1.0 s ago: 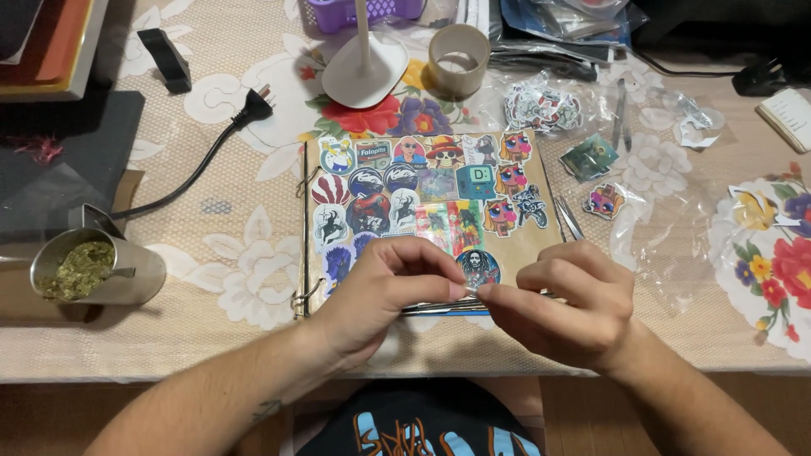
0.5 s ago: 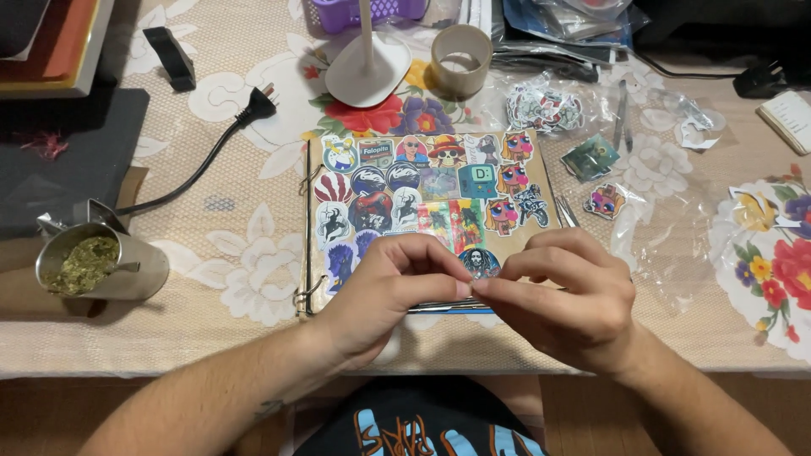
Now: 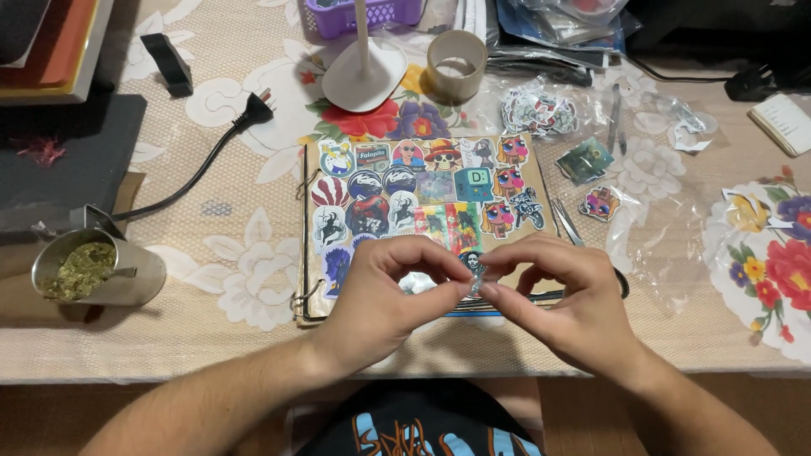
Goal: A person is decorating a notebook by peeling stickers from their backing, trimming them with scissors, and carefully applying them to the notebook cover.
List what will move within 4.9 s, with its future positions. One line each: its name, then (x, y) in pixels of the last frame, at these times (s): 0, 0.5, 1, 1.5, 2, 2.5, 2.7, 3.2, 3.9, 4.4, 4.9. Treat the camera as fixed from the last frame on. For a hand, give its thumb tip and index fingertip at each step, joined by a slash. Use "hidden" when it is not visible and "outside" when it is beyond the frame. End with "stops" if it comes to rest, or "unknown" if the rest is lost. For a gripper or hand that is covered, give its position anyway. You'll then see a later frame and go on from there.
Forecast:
small printed sticker: (475, 285) (476, 283) (473, 287) (476, 285) (485, 287) (483, 282) (485, 281) (496, 281) (499, 284) (508, 279) (502, 276)
left hand: (469, 284)/(468, 280) (472, 284)/(471, 277) (473, 290)/(468, 279) (469, 302)/(456, 228) (490, 290)/(489, 277) (491, 290)/(491, 267) (497, 294)/(491, 263) (493, 284)/(495, 266) (508, 285)/(505, 280) (517, 289)/(514, 257) (499, 281)/(508, 273)
right hand: (482, 292)/(482, 271) (485, 284)/(483, 281) (502, 300)/(487, 281) (496, 284)/(496, 280) (504, 293)/(498, 287) (512, 296)/(501, 285) (510, 296)/(505, 285) (522, 291)/(512, 285) (512, 296)/(511, 286) (523, 286)/(524, 283) (511, 278)/(515, 275)

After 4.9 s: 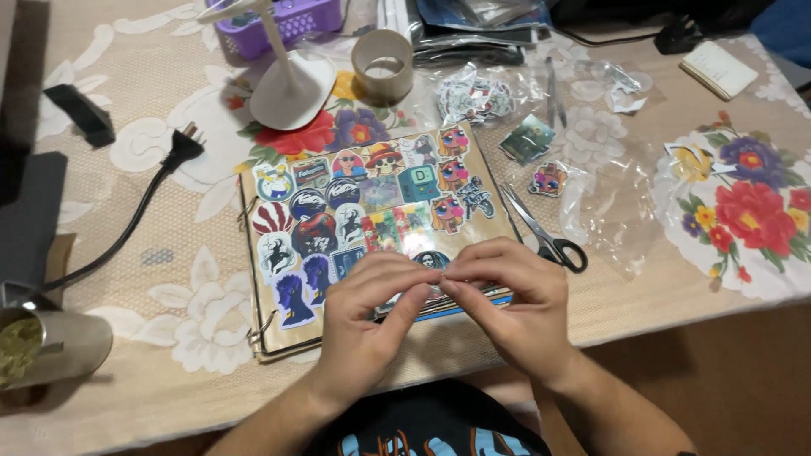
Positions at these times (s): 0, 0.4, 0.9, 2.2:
small printed sticker: (433, 281) (424, 264) (405, 256) (411, 269)
left hand: (430, 287)/(439, 277) (420, 272)/(423, 247) (413, 263)/(401, 235) (411, 275)/(401, 233)
right hand: (443, 282)/(445, 278) (427, 286)/(435, 263) (425, 269)/(436, 239) (438, 284)/(433, 268)

